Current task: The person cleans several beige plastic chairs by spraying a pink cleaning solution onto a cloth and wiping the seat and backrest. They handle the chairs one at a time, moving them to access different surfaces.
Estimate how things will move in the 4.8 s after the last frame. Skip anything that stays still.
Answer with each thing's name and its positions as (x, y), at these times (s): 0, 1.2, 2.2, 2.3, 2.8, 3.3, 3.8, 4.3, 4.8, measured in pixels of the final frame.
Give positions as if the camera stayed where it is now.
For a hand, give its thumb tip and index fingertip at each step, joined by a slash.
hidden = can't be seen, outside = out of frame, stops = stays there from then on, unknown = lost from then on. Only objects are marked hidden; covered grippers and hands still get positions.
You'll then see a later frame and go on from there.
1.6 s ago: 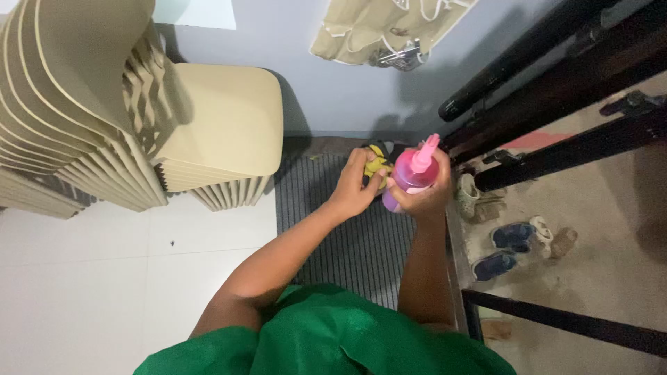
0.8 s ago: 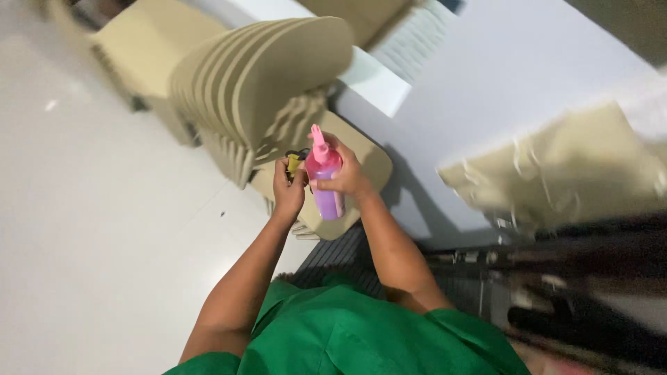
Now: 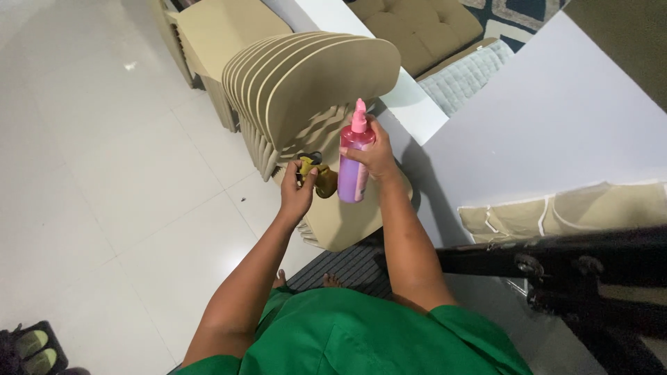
pink spray bottle: (355, 156) (372, 247) (369, 210) (382, 179) (429, 89) (428, 91) (418, 97) stops
yellow and grey cloth: (317, 174) (324, 218) (334, 190) (347, 169) (393, 104) (392, 104) (362, 109) (347, 70) (377, 60)
left hand: (314, 171)/(308, 167) (323, 214)/(316, 212) (333, 195)/(327, 187) (348, 181)/(342, 172) (389, 115)/(390, 103) (387, 118)/(391, 104) (374, 149)/(393, 106) (276, 71)/(289, 77) (268, 67)/(281, 65)
right hand: (342, 152)/(355, 115) (365, 232)/(372, 217) (355, 208)/(383, 184) (364, 181)/(399, 160) (408, 89)/(449, 76) (403, 95)/(450, 82) (394, 124)/(389, 111) (333, 69)/(354, 46) (350, 64)/(370, 44)

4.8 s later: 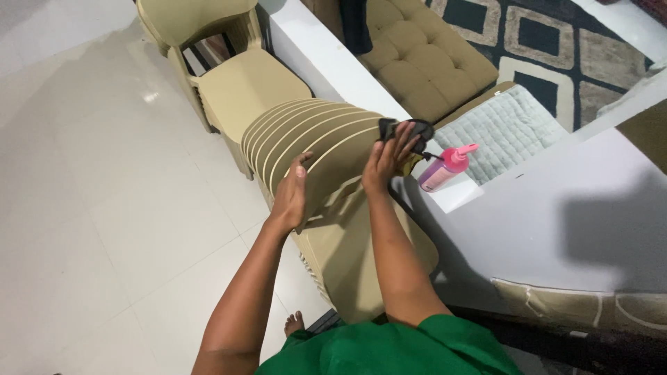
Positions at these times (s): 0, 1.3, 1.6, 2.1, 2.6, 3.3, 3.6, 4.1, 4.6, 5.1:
yellow and grey cloth: (404, 141) (314, 193) (308, 206) (376, 157) (394, 147) (336, 168) (330, 210) (364, 220) (355, 217) (373, 201)
left hand: (296, 167)/(307, 154) (253, 164)/(312, 158) (256, 162)/(314, 155) (296, 169)/(315, 168) (309, 155)/(319, 160) (278, 174)/(317, 169) (284, 197)/(302, 185) (325, 263)/(315, 256) (325, 263)/(314, 260) (335, 254)/(315, 249)
right hand: (376, 144)/(397, 125) (305, 212)/(300, 187) (301, 230)/(298, 203) (365, 158)/(384, 141) (374, 148)/(398, 134) (322, 177)/(342, 156) (327, 222)/(333, 203) (358, 229)/(361, 210) (356, 233)/(354, 232) (369, 214)/(372, 198)

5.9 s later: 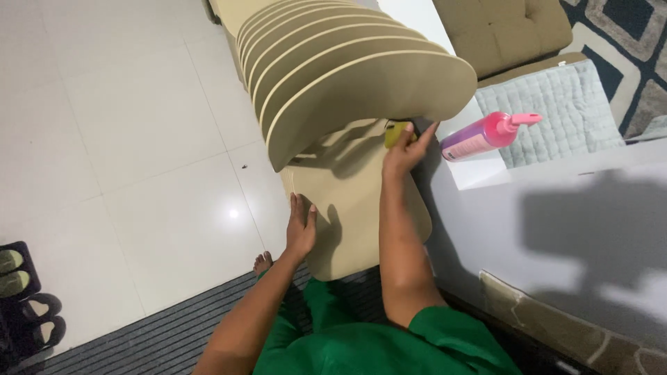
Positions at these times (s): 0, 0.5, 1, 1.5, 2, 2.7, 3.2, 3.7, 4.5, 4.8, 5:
yellow and grey cloth: (400, 133) (403, 134) (308, 169) (305, 170) (360, 155) (313, 199) (318, 213) (352, 231) (366, 239) (393, 203) (345, 239)
left hand: (314, 207)/(296, 193) (313, 209)/(297, 192) (279, 203)/(279, 195) (260, 205)/(268, 198) (289, 209)/(289, 203) (292, 212)/(294, 209) (288, 221)/(300, 222) (297, 247)/(308, 250) (309, 236)/(296, 228) (318, 231)/(298, 221) (323, 230)/(300, 218)
right hand: (409, 128)/(431, 122) (410, 129)/(425, 118) (300, 188)/(301, 174) (302, 186)/(304, 169) (340, 174)/(342, 159) (318, 216)/(310, 200) (313, 227)/(313, 205) (340, 246)/(347, 225) (358, 257)/(358, 233) (369, 217)/(380, 197) (336, 255)/(335, 228)

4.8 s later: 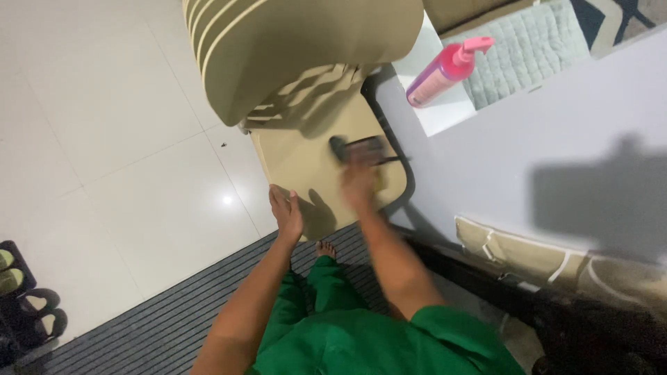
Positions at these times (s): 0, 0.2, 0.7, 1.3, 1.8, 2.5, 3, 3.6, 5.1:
yellow and grey cloth: (364, 155) (319, 196) (303, 166) (294, 146) (366, 119) (315, 217) (311, 213) (304, 171) (346, 104)
left hand: (292, 191)/(272, 184) (296, 189)/(273, 181) (288, 187)/(270, 178) (296, 185)/(271, 176) (304, 191)/(272, 176) (281, 201)/(273, 193) (262, 202)/(265, 191) (267, 173)/(251, 174) (313, 182)/(298, 152)
right hand: (342, 172)/(350, 151) (312, 212)/(308, 187) (301, 189)/(293, 166) (301, 159)/(294, 134) (355, 135)/(363, 110) (303, 237)/(310, 211) (296, 231)/(291, 204) (283, 196)/(278, 168) (338, 122)/(345, 93)

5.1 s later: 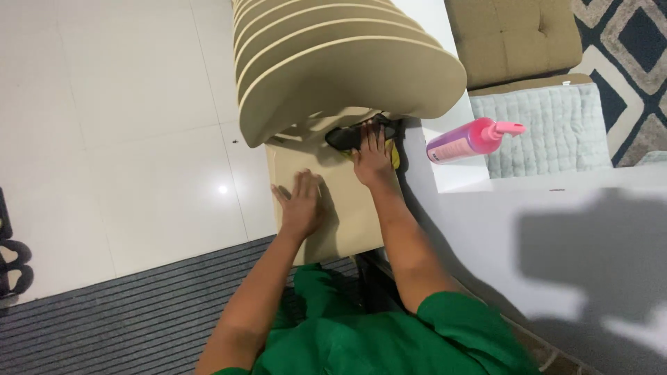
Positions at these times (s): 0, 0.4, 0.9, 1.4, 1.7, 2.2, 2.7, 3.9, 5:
yellow and grey cloth: (367, 139) (376, 156) (347, 186) (316, 230) (387, 208) (390, 203) (367, 166) (417, 256) (110, 337)
beige plastic chair: (336, 158) (336, 158) (336, 158) (336, 158) (336, 158) (336, 158) (336, 158) (328, 234) outside
left hand: (318, 207)/(310, 175) (298, 215)/(274, 189) (287, 212)/(259, 194) (275, 214)/(284, 222) (280, 220)/(281, 214) (285, 221)/(279, 212) (287, 195)/(276, 193) (240, 255)/(223, 230) outside
right hand: (355, 154)/(369, 129) (357, 166)/(374, 144) (338, 201)/(336, 179) (309, 246)/(308, 220) (358, 212)/(374, 195) (364, 215)/(375, 196) (349, 179)/(354, 156) (409, 269)/(423, 268) (131, 347)/(142, 343)

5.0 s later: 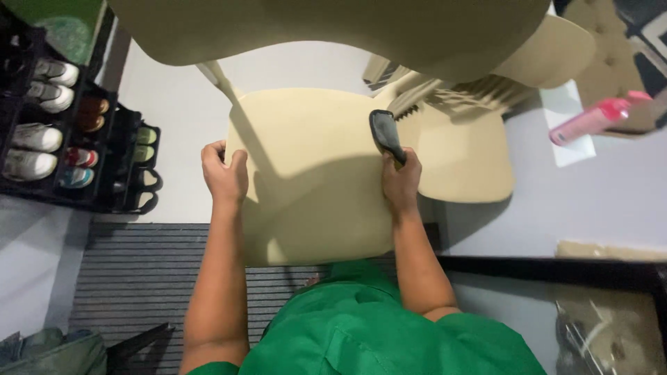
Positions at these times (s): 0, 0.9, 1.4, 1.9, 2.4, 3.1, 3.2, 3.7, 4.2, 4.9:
yellow and grey cloth: (387, 138) (350, 105) (341, 108) (322, 106) (320, 117) (325, 123) (325, 122) (315, 143) (388, 145) (478, 152)
beige plastic chair: (315, 130) (314, 108) (311, 111) (308, 101) stops
left hand: (242, 152)/(232, 148) (286, 116)/(279, 118) (288, 118)/(281, 120) (302, 127)/(288, 123) (327, 148)/(322, 141) (321, 144)/(323, 139) (307, 142)/(310, 138) (296, 139)/(295, 135) (377, 143)/(378, 137) (425, 140)/(413, 135)
right hand: (389, 153)/(393, 155) (353, 109)/(354, 107) (344, 113)/(344, 114) (324, 119)/(324, 104) (337, 151)/(337, 139) (321, 135)/(317, 126) (325, 134)/(321, 120) (319, 155)/(304, 146) (394, 156)/(395, 146) (500, 144)/(506, 139)

